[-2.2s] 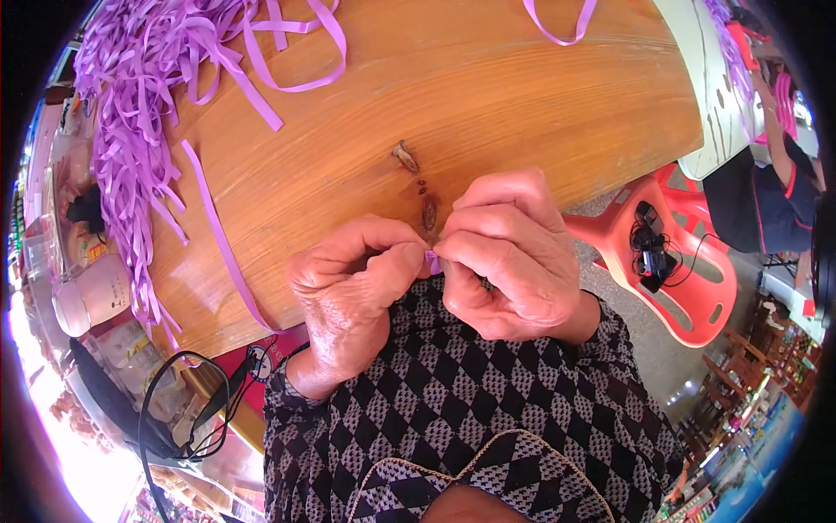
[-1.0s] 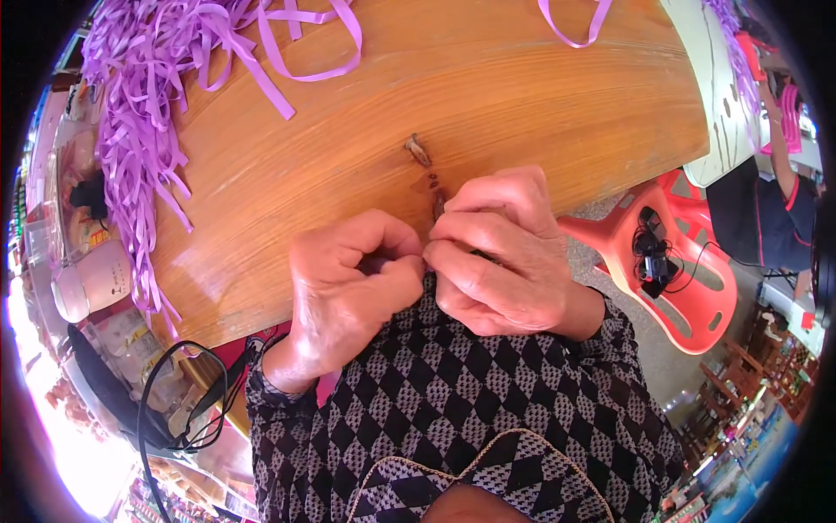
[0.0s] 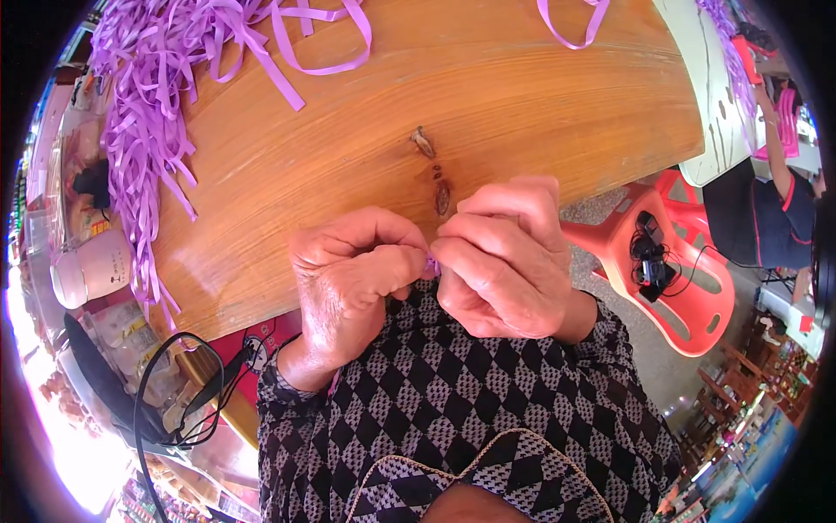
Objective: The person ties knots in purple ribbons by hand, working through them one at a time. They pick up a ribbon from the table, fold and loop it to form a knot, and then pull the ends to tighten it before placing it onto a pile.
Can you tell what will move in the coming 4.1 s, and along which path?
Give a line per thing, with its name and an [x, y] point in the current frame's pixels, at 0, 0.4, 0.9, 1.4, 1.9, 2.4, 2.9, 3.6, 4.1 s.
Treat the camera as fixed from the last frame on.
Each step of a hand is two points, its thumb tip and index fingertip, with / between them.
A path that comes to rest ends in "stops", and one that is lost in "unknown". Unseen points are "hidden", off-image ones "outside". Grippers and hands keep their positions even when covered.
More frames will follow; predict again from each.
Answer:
left hand: [414, 253]/[421, 251] [410, 243]/[416, 238] [422, 254]/[424, 249] [412, 247]/[421, 245] [408, 244]/[418, 241] [404, 264]/[398, 246] [423, 269]/[419, 265] [390, 272]/[380, 273] [414, 259]/[414, 251]
right hand: [463, 242]/[453, 240] [462, 232]/[456, 232] [462, 232]/[451, 230] [464, 238]/[451, 234] [425, 276]/[426, 223] [456, 253]/[457, 245] [455, 262]/[455, 254] [464, 271]/[457, 225] [441, 260]/[441, 233]

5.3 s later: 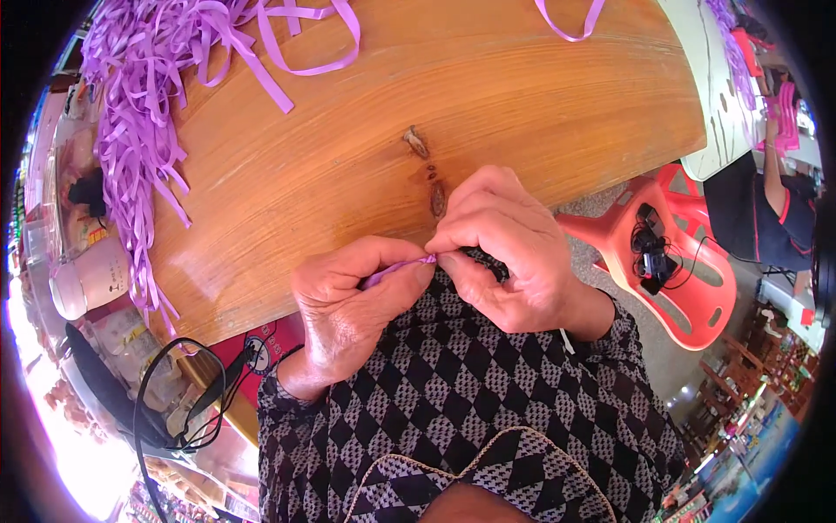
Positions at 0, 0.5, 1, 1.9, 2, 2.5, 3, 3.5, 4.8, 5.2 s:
purple ribbon with small slider: [402, 265] [401, 270] [441, 267] [436, 271] [436, 274] [444, 275] hidden hidden [423, 263] [428, 260]
left hand: [421, 268]/[420, 260] [423, 271]/[421, 266] [438, 280]/[436, 269] [427, 280]/[420, 269] [428, 282]/[421, 269] [440, 289]/[429, 274] [428, 274]/[432, 250] [409, 263]/[421, 252] [416, 271]/[415, 258] [421, 277]/[426, 261]
right hand: [453, 251]/[448, 243] [460, 252]/[450, 251] [475, 248]/[472, 253] [471, 252]/[462, 233] [461, 260]/[449, 246] [463, 247]/[462, 254] [459, 257]/[465, 259] [451, 258]/[454, 264] [443, 262]/[448, 260] [463, 259]/[456, 258]

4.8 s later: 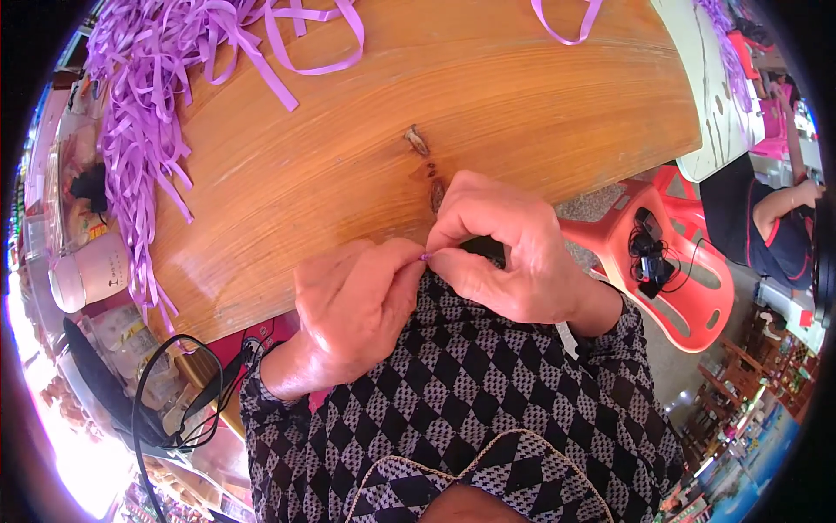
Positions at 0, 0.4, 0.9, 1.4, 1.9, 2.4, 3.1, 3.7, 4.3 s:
purple ribbon with small slider: [425, 258] [430, 254] [436, 250] [371, 296] [385, 164] [442, 222] [426, 241] [401, 228] [396, 228]
left hand: [417, 265]/[417, 251] [422, 272]/[427, 255] [428, 280]/[419, 268] [154, 201]/[187, 207] [121, 175]/[127, 155] [429, 241]/[425, 240] [443, 268]/[448, 221] [408, 241]/[405, 208] [398, 232]/[403, 206]
right hand: [444, 257]/[449, 254] [463, 255]/[457, 252] [468, 234]/[465, 227] [419, 358]/[382, 301] [576, 172]/[573, 157] [474, 216]/[477, 199] [471, 236]/[458, 207] [440, 208]/[428, 191] [436, 226]/[411, 195]

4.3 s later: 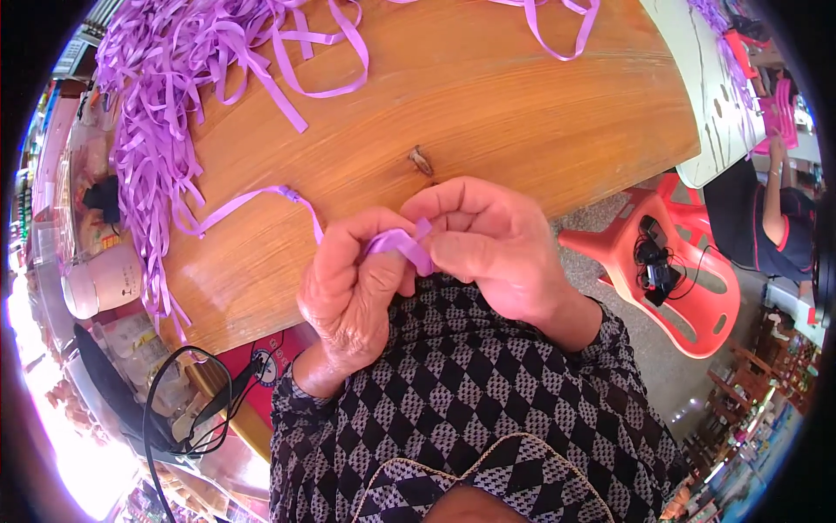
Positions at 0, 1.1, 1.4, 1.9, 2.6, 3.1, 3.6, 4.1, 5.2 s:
purple ribbon with small slider: [402, 243] [426, 231] [430, 283] [438, 275] [441, 239] [431, 242] [393, 268] [403, 268] [446, 272]
left hand: [404, 248]/[409, 223] [409, 252]/[428, 209] [328, 230]/[336, 197] [431, 272]/[438, 240] [426, 242]/[428, 243] [396, 226]/[413, 212] [271, 232]/[298, 221] [410, 267]/[392, 206] [430, 269]/[434, 258]
right hand: [439, 242]/[417, 213] [457, 258]/[467, 252] [506, 286]/[509, 281] [454, 284]/[473, 266] [473, 252]/[480, 224] [472, 249]/[480, 240] [486, 268]/[495, 258] [450, 263]/[453, 259] [458, 278]/[469, 246]

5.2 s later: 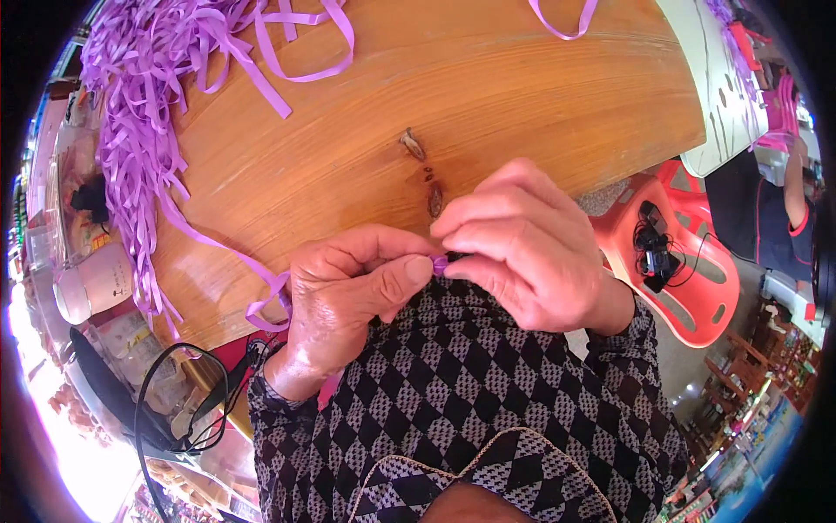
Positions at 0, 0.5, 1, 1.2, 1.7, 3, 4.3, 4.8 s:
purple ribbon with small slider: [439, 265] [436, 254] [436, 246] [436, 242] [432, 240] [440, 249] stops
left hand: [422, 262]/[427, 250] [416, 246]/[419, 237] [420, 247]/[423, 238] [420, 243]/[426, 236] [420, 247]/[426, 237] [432, 258]/[432, 244] [430, 256]/[427, 244] [431, 263]/[432, 251]
right hand: [453, 272]/[463, 239] [442, 275]/[442, 233] [438, 258]/[444, 226] [440, 250]/[449, 224] [446, 241]/[456, 228] [459, 249]/[461, 236] [457, 253]/[451, 226] [461, 251]/[465, 238]

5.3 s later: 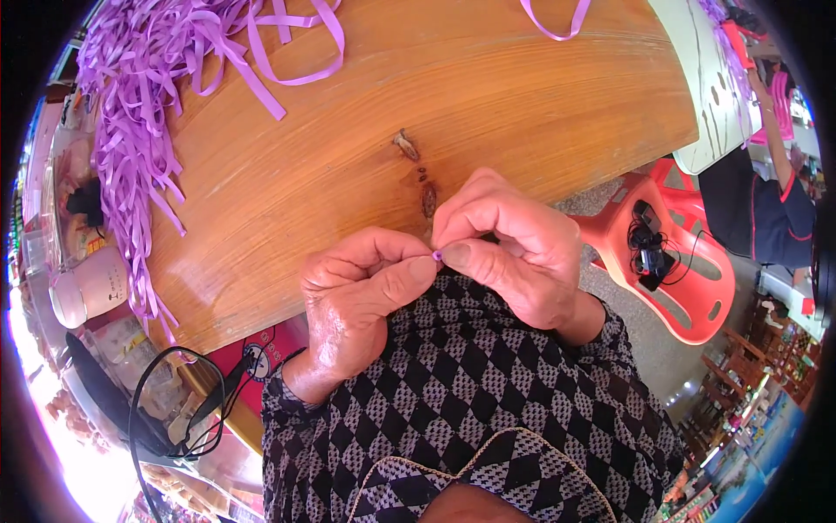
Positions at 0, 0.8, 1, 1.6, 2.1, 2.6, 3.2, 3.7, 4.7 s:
purple ribbon with small slider: [436, 256] [445, 272] [446, 275] [437, 283] [443, 306] [467, 272] [523, 222] [398, 308] [436, 174]
left hand: [425, 266]/[426, 254] [428, 280]/[426, 272] [427, 273]/[427, 269] [409, 276]/[414, 288] [424, 288]/[425, 292] [408, 318]/[415, 309] [359, 328]/[360, 312] [385, 267]/[404, 238] [234, 278]/[229, 272]
right hand: [454, 257]/[456, 247] [453, 275]/[457, 262] [445, 287]/[452, 267] [462, 298]/[470, 273] [452, 313]/[463, 297] [557, 224]/[575, 198] [707, 102]/[710, 93] [427, 308]/[421, 278] [639, 118]/[636, 106]

